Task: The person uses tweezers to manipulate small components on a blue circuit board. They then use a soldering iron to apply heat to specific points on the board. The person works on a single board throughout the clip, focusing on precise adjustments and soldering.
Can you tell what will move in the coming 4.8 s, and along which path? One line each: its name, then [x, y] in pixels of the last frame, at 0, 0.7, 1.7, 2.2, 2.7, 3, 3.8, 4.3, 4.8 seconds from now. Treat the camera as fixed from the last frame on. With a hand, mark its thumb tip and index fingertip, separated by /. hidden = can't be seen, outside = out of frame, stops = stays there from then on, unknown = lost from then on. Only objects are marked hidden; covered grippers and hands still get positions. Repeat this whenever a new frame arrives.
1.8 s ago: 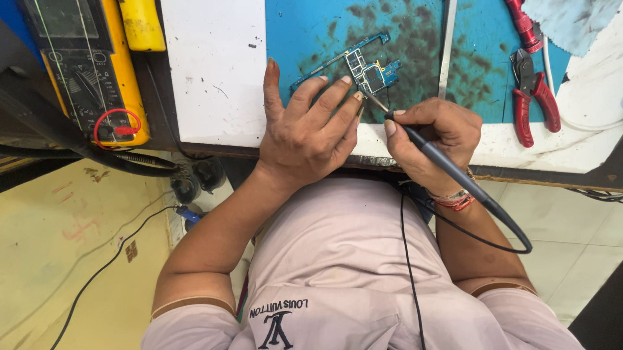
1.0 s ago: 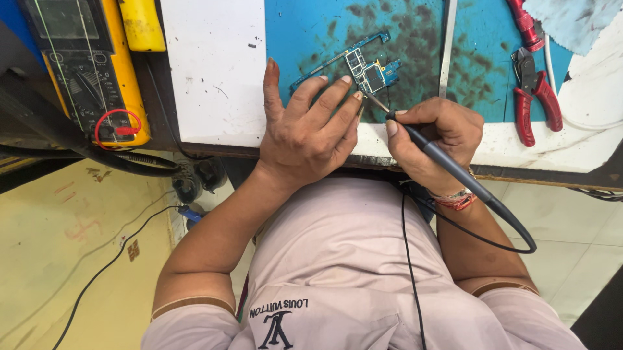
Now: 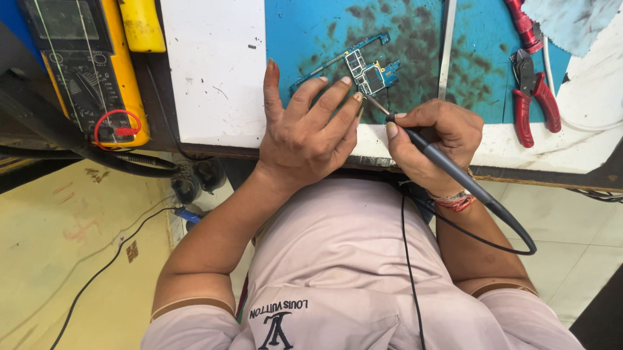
soldering iron with grey handle: [440, 159] [439, 160] [439, 161] [441, 159] [442, 160] [441, 159] [442, 161] [473, 150] [478, 153]
blue circuit board: [363, 70] [363, 70] [362, 71] [364, 70] [364, 71] [364, 70] [365, 71] [364, 76] [379, 87]
left hand: [352, 118]/[355, 95] [352, 118]/[355, 96] [351, 119]/[354, 96] [351, 118]/[355, 95] [352, 118]/[353, 98] [351, 120]/[355, 97] [352, 119]/[357, 99] [374, 112]/[352, 46] [348, 121]/[399, 69]
right hand: [395, 122]/[405, 121] [393, 123]/[405, 122] [394, 122]/[405, 122] [393, 122]/[405, 122] [393, 123]/[404, 123] [393, 123]/[404, 122] [396, 123]/[408, 122] [444, 110]/[456, 107] [454, 113]/[465, 109]

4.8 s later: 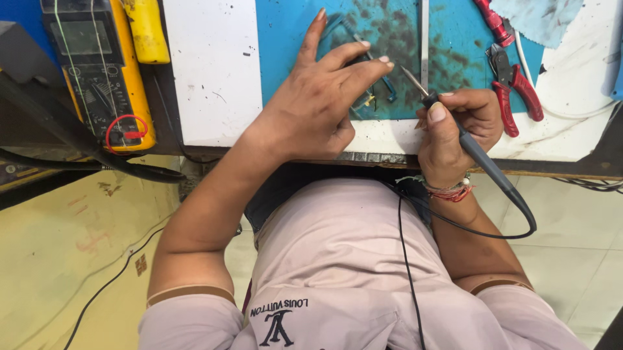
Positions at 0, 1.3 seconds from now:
soldering iron with grey handle: [466, 142] [416, 150]
left hand: [340, 117]/[385, 64] [344, 125]/[339, 100]
right hand: [440, 105]/[452, 101] [369, 119]/[385, 116]

